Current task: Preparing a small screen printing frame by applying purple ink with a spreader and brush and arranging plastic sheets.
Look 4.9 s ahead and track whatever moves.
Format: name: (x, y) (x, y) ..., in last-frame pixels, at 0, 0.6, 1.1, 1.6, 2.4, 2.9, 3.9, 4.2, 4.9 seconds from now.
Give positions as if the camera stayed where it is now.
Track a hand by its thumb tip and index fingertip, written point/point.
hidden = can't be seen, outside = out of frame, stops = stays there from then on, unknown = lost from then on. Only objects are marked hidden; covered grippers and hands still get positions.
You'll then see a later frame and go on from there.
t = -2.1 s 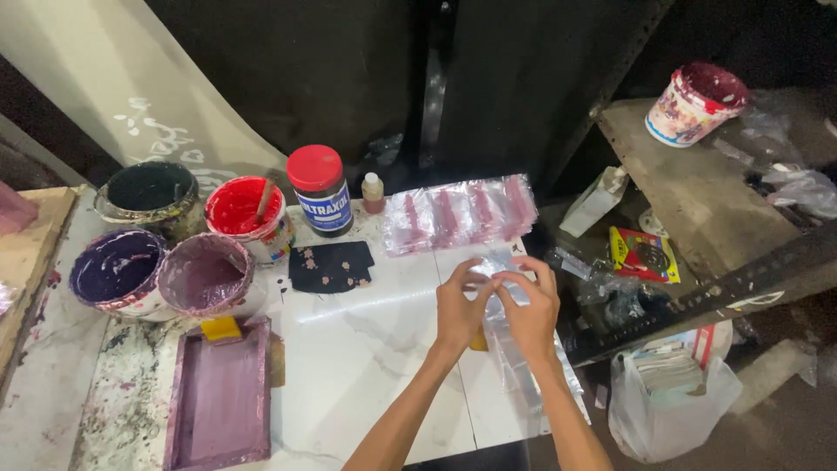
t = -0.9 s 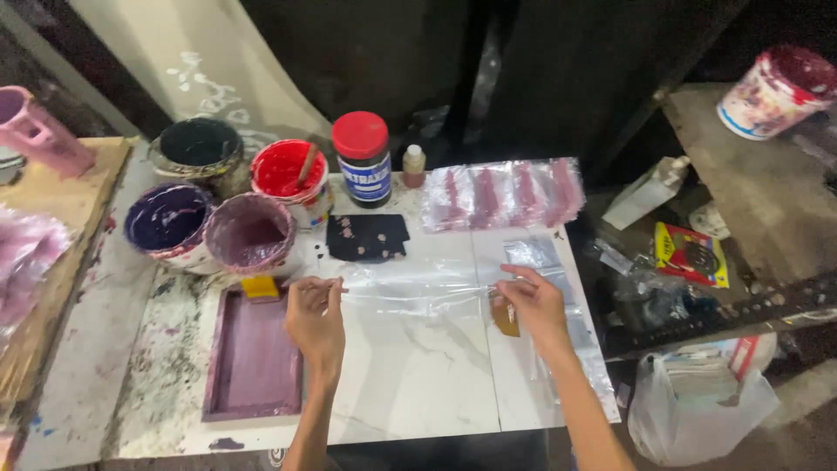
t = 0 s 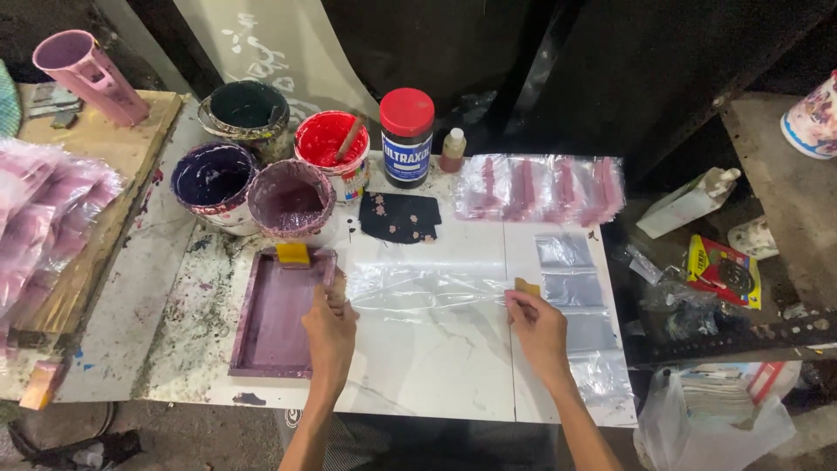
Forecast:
left hand: (348, 304)/(335, 289) (347, 314)/(335, 298) (353, 301)/(338, 286) (337, 305)/(326, 269) (342, 304)/(327, 273) (343, 305)/(326, 277) (334, 312)/(328, 278) (347, 314)/(329, 274) (344, 306)/(334, 282)
right hand: (509, 305)/(504, 295) (512, 314)/(507, 301) (510, 308)/(508, 299) (512, 308)/(508, 300) (512, 312)/(508, 299) (511, 311)/(508, 298) (518, 316)/(514, 302) (507, 320)/(504, 303) (481, 340)/(479, 314)

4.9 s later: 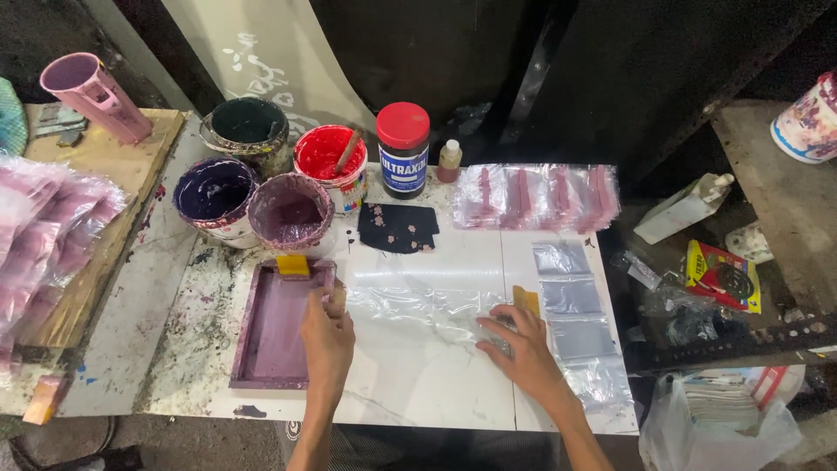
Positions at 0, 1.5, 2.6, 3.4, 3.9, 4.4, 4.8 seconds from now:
left hand: (343, 316)/(332, 292) (379, 310)/(359, 281) (493, 330)/(490, 295) (379, 301)/(374, 270) (371, 301)/(370, 269) (348, 316)/(358, 262) (344, 315)/(353, 258)
right hand: (480, 348)/(477, 322) (486, 320)/(491, 287) (538, 295)/(542, 264) (420, 372)/(406, 336) (406, 380)/(391, 341) (375, 373)/(359, 346) (359, 378)/(350, 361)

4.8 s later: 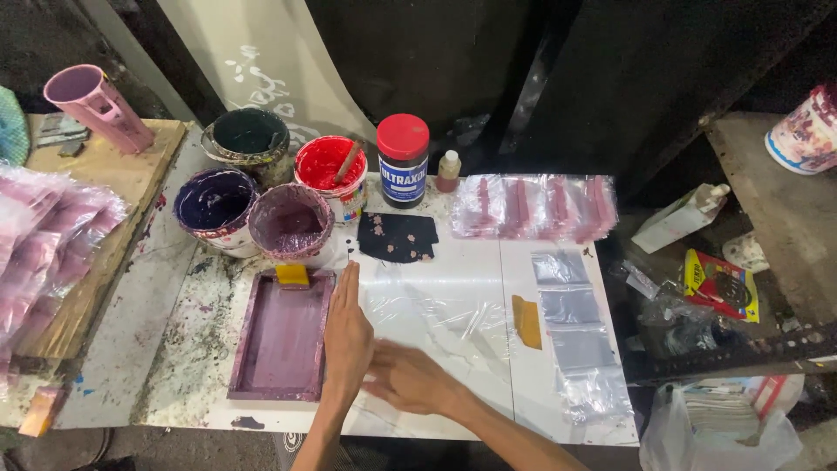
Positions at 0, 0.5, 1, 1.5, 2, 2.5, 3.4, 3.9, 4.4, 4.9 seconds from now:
left hand: (346, 323)/(355, 267) (348, 315)/(351, 267) (398, 334)/(388, 304) (380, 310)/(362, 283) (392, 319)/(376, 291) (356, 316)/(355, 286) (328, 312)/(335, 295) (334, 314)/(344, 299) (338, 317)/(347, 296) (349, 319)/(361, 300)
right hand: (360, 387)/(351, 369) (361, 360)/(349, 325) (438, 323)/(426, 304) (431, 327)/(419, 304) (420, 330)/(413, 295) (380, 341)/(364, 308) (354, 363)/(339, 322) (367, 357)/(358, 314) (373, 389)/(358, 353) (397, 349)/(386, 312)

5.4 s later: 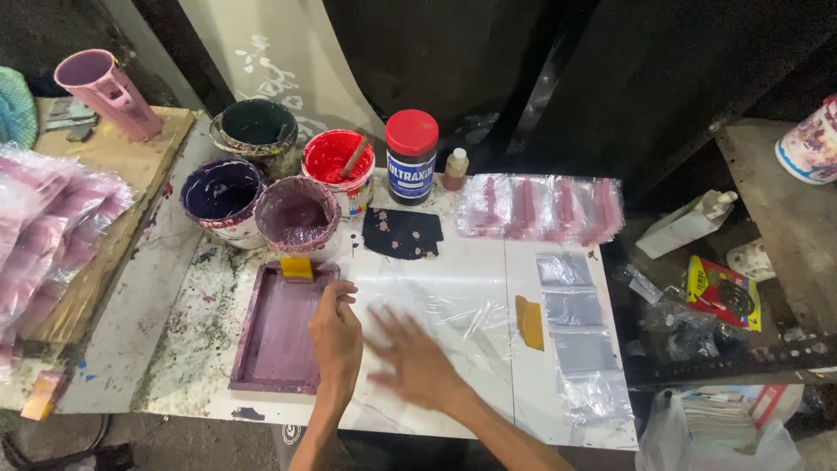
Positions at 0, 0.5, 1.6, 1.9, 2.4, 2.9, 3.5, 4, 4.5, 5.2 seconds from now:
left hand: (336, 309)/(354, 291) (338, 299)/(354, 284) (494, 358)/(466, 315) (512, 353)/(482, 311) (536, 352)/(533, 315) (522, 376)/(518, 333) (508, 404)/(520, 385) (427, 296)/(433, 283) (403, 302)/(419, 285) (435, 336)/(447, 307)
right hand: (363, 378)/(355, 333) (350, 375)/(338, 336) (530, 290)/(515, 280) (543, 285)/(528, 270) (548, 285)/(535, 271) (539, 288)/(534, 265) (503, 316)/(494, 284) (439, 370)/(426, 329) (443, 333)/(429, 310) (479, 302)/(472, 267)

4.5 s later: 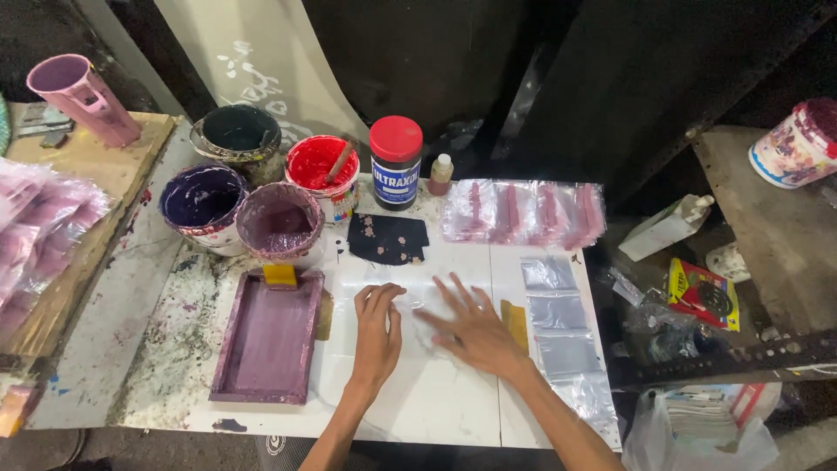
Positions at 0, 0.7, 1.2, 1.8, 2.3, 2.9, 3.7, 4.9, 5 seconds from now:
left hand: (389, 308)/(405, 292) (421, 343)/(433, 313) (363, 301)/(388, 267) (348, 307)/(373, 263) (350, 301)/(365, 263) (442, 396)/(449, 354) (495, 403)/(496, 359) (482, 359)/(481, 349) (481, 357)/(479, 341)
right hand: (428, 339)/(415, 316) (464, 308)/(458, 273) (403, 362)/(398, 321) (383, 392)/(363, 355) (379, 347)/(373, 311) (478, 302)/(474, 277) (502, 300)/(496, 277) (502, 325)/(502, 295) (504, 323)/(498, 303)

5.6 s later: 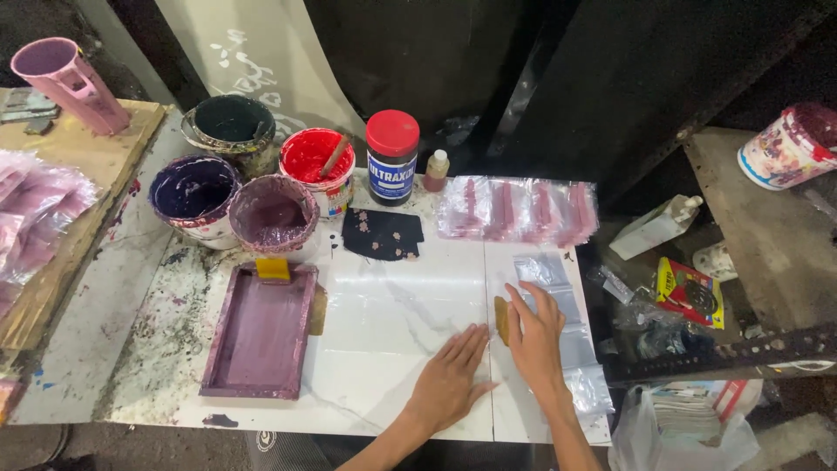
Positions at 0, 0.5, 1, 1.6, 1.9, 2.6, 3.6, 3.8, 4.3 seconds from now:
left hand: (497, 384)/(487, 335) (400, 308)/(407, 290) (361, 281)/(370, 266) (339, 279)/(340, 259) (337, 278)/(338, 255) (331, 284)/(329, 258) (345, 286)/(352, 269) (385, 332)/(373, 299) (444, 356)/(418, 314)
right hand: (512, 309)/(504, 287) (430, 385)/(412, 348) (383, 376)/(372, 340) (344, 379)/(332, 343) (338, 365)/(336, 336) (377, 306)/(365, 285) (365, 373)/(351, 338) (430, 320)/(427, 292) (467, 311)/(462, 285)

